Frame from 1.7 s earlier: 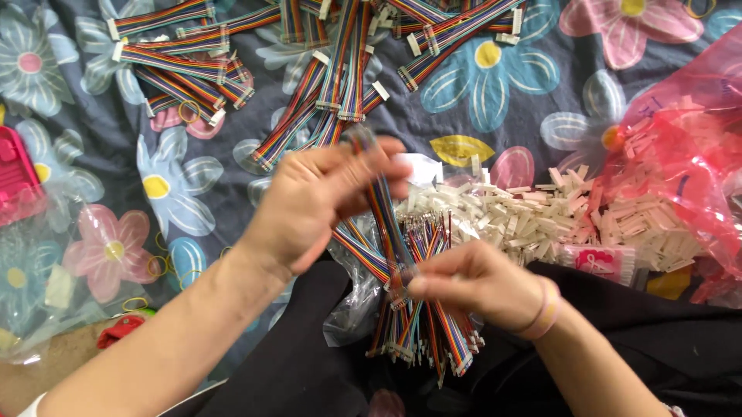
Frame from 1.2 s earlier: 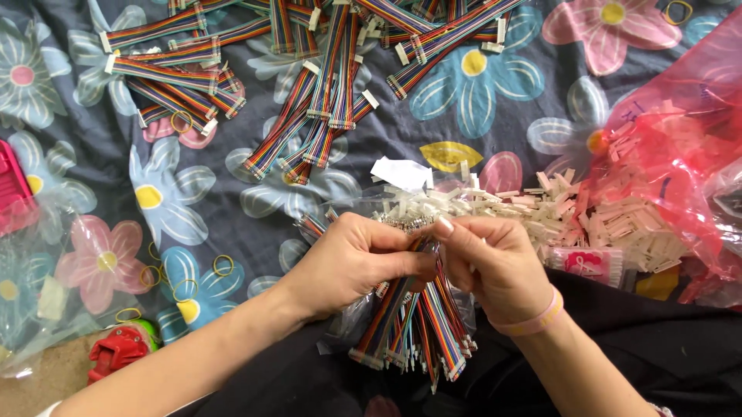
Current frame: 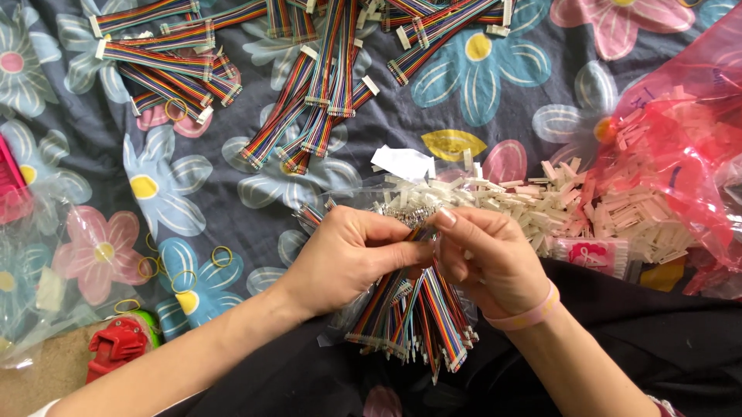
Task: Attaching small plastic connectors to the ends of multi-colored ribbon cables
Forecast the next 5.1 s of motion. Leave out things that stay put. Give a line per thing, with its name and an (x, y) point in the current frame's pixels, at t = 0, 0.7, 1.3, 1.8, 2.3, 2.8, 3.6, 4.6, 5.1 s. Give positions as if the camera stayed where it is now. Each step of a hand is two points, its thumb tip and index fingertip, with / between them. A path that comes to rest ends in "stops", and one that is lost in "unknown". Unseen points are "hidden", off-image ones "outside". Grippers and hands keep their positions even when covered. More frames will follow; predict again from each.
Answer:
rainbow ribbon cable: (387, 292) (396, 312) (391, 309) (390, 299) (387, 300) (340, 240) (353, 255) (335, 265) (330, 268)
small white plastic connector: hidden hidden hidden hidden hidden (442, 221) (428, 216) (422, 239) (419, 247)
handful of white plastic connectors: hidden hidden hidden hidden hidden (462, 249) (461, 254) (458, 269) (458, 270)
left hand: (434, 253)/(383, 269) (434, 266)/(445, 271) (439, 264)/(448, 273) (437, 257)/(426, 280) (436, 254)/(444, 262) (397, 190)/(399, 213) (409, 232)/(417, 246) (403, 262)/(393, 280) (401, 263)/(390, 278)
right hand: (443, 216)/(427, 227) (434, 224)/(415, 247) (426, 234)/(421, 245) (442, 216)/(424, 241) (450, 210)/(467, 275) (449, 220)/(429, 211) (440, 233)/(428, 215) (432, 244)/(418, 230) (431, 252)/(412, 238)

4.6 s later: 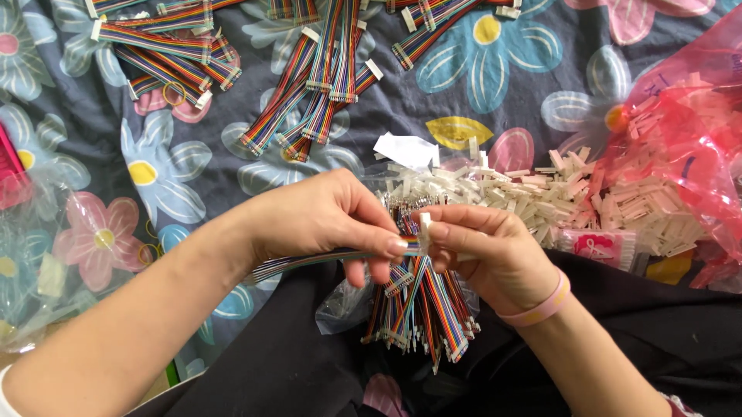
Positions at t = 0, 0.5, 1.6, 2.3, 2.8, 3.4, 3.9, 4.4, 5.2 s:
rainbow ribbon cable: (336, 254) (331, 257) (325, 266) (322, 277) (319, 278) (327, 286) (389, 249) (336, 261) (331, 267)
small white plastic connector: (425, 228) (422, 236) (416, 242) (416, 246) (414, 248) (416, 240) (408, 248) (423, 239) (423, 242)
handful of white plastic connectors: (461, 258) (462, 260) (465, 245) (464, 248) (464, 250) (464, 248) (458, 254) (471, 242) (467, 246)
left hand: (406, 251)/(395, 269) (404, 252)/(393, 267) (397, 259)/(386, 275) (396, 269)/(384, 285) (396, 267)/(382, 282) (404, 263)/(394, 278) (396, 263)/(383, 285) (400, 231)/(384, 262) (397, 240)/(362, 263)
right hand: (436, 233)/(421, 219) (434, 241)/(415, 227) (425, 251)/(412, 241) (422, 254)/(415, 249) (413, 255)/(411, 250) (414, 246)/(413, 238) (410, 259)/(407, 249) (425, 244)/(422, 239) (424, 249)/(421, 242)

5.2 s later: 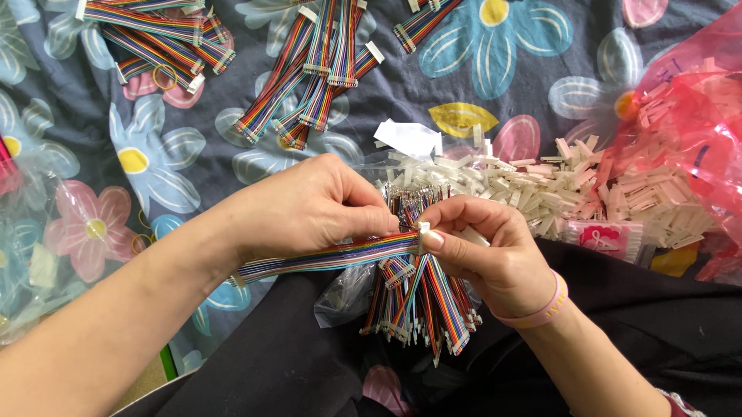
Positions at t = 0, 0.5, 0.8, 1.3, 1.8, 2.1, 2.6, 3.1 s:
rainbow ribbon cable: (329, 257) (330, 258) (333, 261) (330, 263) (390, 242) (394, 224) (385, 225) (303, 60)
small white plastic connector: (424, 233) (422, 233) (423, 232) (421, 233) (416, 232) (421, 227) (418, 224) outside
left hand: (398, 230)/(362, 254) (397, 226)/(365, 254) (397, 225)/(357, 242) (390, 230)/(350, 239) (401, 233)/(368, 248) (409, 239)/(383, 261) (408, 230)/(379, 246) (355, 236)/(366, 222)
right hand: (426, 239)/(423, 232) (423, 240)/(421, 227) (423, 239)/(420, 229) (423, 240)/(420, 230) (416, 241)/(415, 230) (423, 233)/(418, 224) (419, 230)/(418, 223) (441, 198)/(428, 213)

